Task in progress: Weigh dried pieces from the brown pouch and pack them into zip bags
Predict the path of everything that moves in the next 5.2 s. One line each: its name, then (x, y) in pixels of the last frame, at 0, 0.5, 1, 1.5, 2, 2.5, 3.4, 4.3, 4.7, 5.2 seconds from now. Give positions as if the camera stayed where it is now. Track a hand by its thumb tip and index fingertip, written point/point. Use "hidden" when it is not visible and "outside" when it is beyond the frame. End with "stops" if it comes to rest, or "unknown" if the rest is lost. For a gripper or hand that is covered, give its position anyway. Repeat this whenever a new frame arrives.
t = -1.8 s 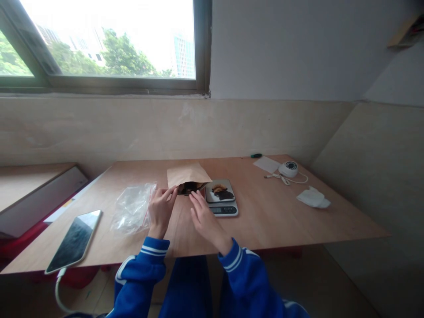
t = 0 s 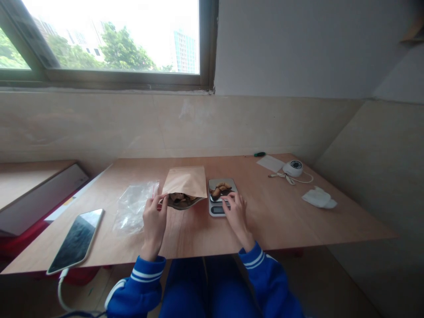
clear zip bag with red seal: hidden hidden hidden (140, 206) (193, 193) (195, 197) (209, 207) (202, 211) (198, 214) (196, 214)
bunch of dark and tan dried slices: (225, 189) (225, 189) (225, 189) (225, 189) (225, 189) (225, 188) (229, 183) (202, 210) (199, 213) (193, 213)
round brown dried piece: (216, 193) (216, 193) (216, 193) (216, 193) (216, 193) (216, 193) (216, 193) (216, 193) (216, 193) (199, 209)
right hand: (225, 199)/(221, 199) (250, 205)/(247, 204) (248, 206)/(244, 206) (247, 206)/(244, 206) (202, 207)/(202, 199) (225, 193)/(223, 191) (227, 183)/(224, 178) (215, 181)/(208, 180) (215, 196)/(212, 193) (194, 217)/(190, 199)

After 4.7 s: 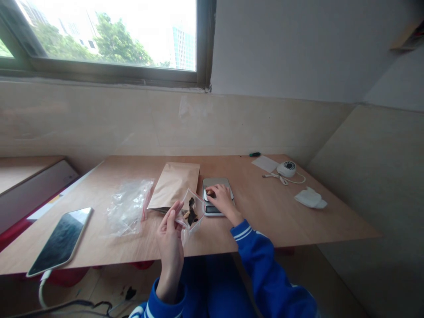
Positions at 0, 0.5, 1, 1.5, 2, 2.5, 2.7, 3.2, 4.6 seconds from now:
clear zip bag with red seal: (190, 214) (187, 214) (185, 222) (205, 201) (193, 221) (206, 220) (205, 218) (207, 223) (203, 227)
bunch of dark and tan dried slices: (191, 213) (184, 213) (184, 224) (195, 206) (184, 226) (199, 226) (198, 219) (203, 224) (197, 224)
round brown dried piece: (210, 193) (191, 209) (192, 225) (206, 213) (196, 231) (210, 228) (209, 225) (213, 227) (209, 231)
left hand: (174, 209)/(177, 202) (173, 207)/(177, 200) (177, 207)/(182, 203) (172, 207)/(186, 200) (167, 204)/(166, 206) (181, 203)/(183, 206) (180, 204)/(181, 204) (182, 213)/(182, 213) (181, 217)/(180, 220)
right hand: (208, 196)/(206, 192) (185, 218)/(181, 199) (201, 211)/(194, 193) (225, 187)/(224, 190) (221, 206)/(216, 208) (236, 206)/(227, 213) (237, 207)/(229, 210) (235, 207)/(232, 206) (229, 211)/(226, 213)

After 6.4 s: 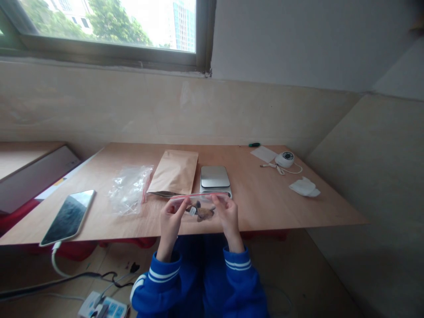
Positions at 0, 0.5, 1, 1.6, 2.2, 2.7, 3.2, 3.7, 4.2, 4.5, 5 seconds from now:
clear zip bag with red seal: (199, 208) (201, 206) (198, 209) (198, 211) (195, 211) (194, 212) (196, 213) (199, 206) (219, 193) (249, 185) (245, 180)
bunch of dark and tan dried slices: (195, 209) (197, 206) (196, 213) (195, 214) (190, 213) (187, 214) (189, 213) (191, 209) (220, 198) (245, 188) (242, 179)
round brown dried piece: (206, 213) (206, 211) hidden hidden (198, 215) (196, 218) (198, 219) (201, 214) (233, 198) (255, 189) (254, 186)
left hand: (189, 199)/(189, 201) (191, 200)/(192, 200) (194, 204)/(198, 202) (194, 205)/(198, 202) (187, 204)/(190, 202) (183, 205)/(185, 203) (182, 203)/(186, 201) (173, 192)/(183, 196) (192, 192)/(201, 191) (165, 193)/(171, 182) (156, 188)/(162, 183)
right hand: (213, 196)/(210, 197) (215, 195)/(214, 192) (202, 202)/(201, 203) (202, 201)/(199, 203) (201, 201)/(197, 204) (206, 201)/(201, 207) (211, 202)/(206, 207) (218, 194)/(213, 196) (237, 181)/(233, 183) (258, 173)/(259, 177) (239, 185)/(247, 176)

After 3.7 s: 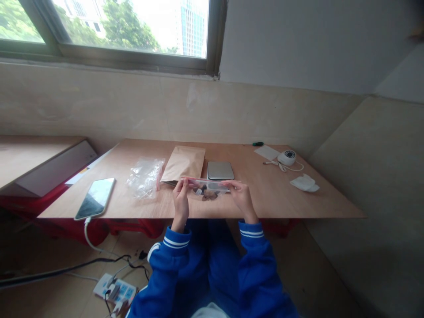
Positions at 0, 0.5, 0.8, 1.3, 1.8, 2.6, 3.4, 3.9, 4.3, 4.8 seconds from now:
brown paper pouch: (184, 165) (184, 165) (184, 165) (185, 164) (193, 164) (191, 162) (190, 161) (184, 163) stops
clear zip bag with red seal: (209, 189) (225, 181) (252, 179) (249, 174) stops
bunch of dark and tan dried slices: (202, 191) (226, 185) (249, 181) (246, 173) stops
round brown dried piece: (211, 194) (238, 185) (258, 182) (256, 178) (254, 174) stops
bunch of tan dried slices: hidden hidden hidden hidden hidden (189, 168) (206, 140) (217, 161) (222, 163) (222, 163)
left hand: (187, 178)/(194, 182) (202, 179)/(209, 180) (178, 181)/(183, 171) (168, 177)/(174, 173) (184, 173)/(186, 170) (181, 165)/(181, 165) (183, 160)/(182, 161) (168, 167)/(168, 167) (172, 171)/(173, 170) (173, 171)/(174, 172)
right hand: (225, 182)/(220, 184) (242, 172)/(238, 175) (261, 168)/(262, 172) (243, 179)/(251, 171) (194, 180)/(188, 175) (189, 178)/(188, 168) (203, 162)/(205, 153) (216, 166)/(218, 161) (223, 165)/(224, 159) (236, 170)/(232, 166)

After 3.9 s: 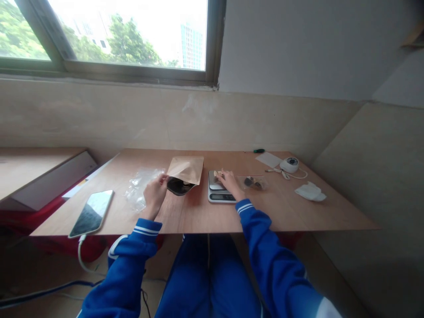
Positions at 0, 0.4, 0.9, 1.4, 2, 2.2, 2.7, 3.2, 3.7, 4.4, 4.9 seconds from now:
dark dried piece: hidden hidden hidden hidden hidden (187, 196) (217, 184) stops
round pale dried piece: hidden hidden hidden hidden hidden hidden hidden hidden hidden (197, 201) (225, 182)
left hand: (168, 178)/(168, 178) (172, 182)/(173, 181) (173, 182)/(175, 182) (178, 183)/(179, 184) (175, 182)/(176, 183) (174, 182)/(175, 182) (172, 183)/(173, 183) (173, 184)/(175, 184) (177, 189)/(178, 188) (173, 186)/(175, 186) (173, 186)/(174, 186)
right hand: (217, 176)/(219, 170) (225, 174)/(226, 168) (238, 180)/(234, 176) (189, 200)/(182, 192) (185, 194)/(179, 185) (189, 202)/(183, 190) (213, 186)/(215, 181) (194, 202)/(186, 199) (190, 194)/(187, 191) (197, 208)/(202, 195) (224, 184)/(226, 176)

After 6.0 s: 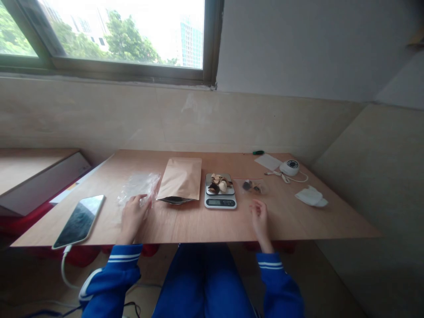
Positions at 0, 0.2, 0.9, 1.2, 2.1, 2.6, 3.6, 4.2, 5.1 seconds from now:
clear zip bag with red seal: (140, 191) (140, 189) (200, 198) (200, 194) (203, 196) (200, 196) (200, 203) (199, 207) (203, 197)
bunch of tan dried slices: (221, 179) (221, 179) (221, 179) (221, 179) (216, 181) (214, 181) (201, 183) (200, 196) (204, 196)
round pale dried piece: (223, 185) (223, 185) (223, 185) (223, 184) (202, 195) (198, 206) stops
left hand: (148, 199)/(147, 197) (142, 193)/(142, 194) (185, 192)/(185, 195) (192, 189)/(192, 192) (191, 189)/(195, 189) (185, 191)/(188, 195) (186, 191)/(190, 195) (184, 193)/(187, 196) (181, 195)/(188, 196)
right hand: (253, 205)/(253, 202) (251, 204)/(249, 202) (219, 196)/(217, 193) (220, 189)/(220, 175) (204, 196)/(203, 176) (210, 190)/(208, 175) (201, 185)/(196, 184) (197, 191)/(195, 188) (207, 200)/(213, 184)

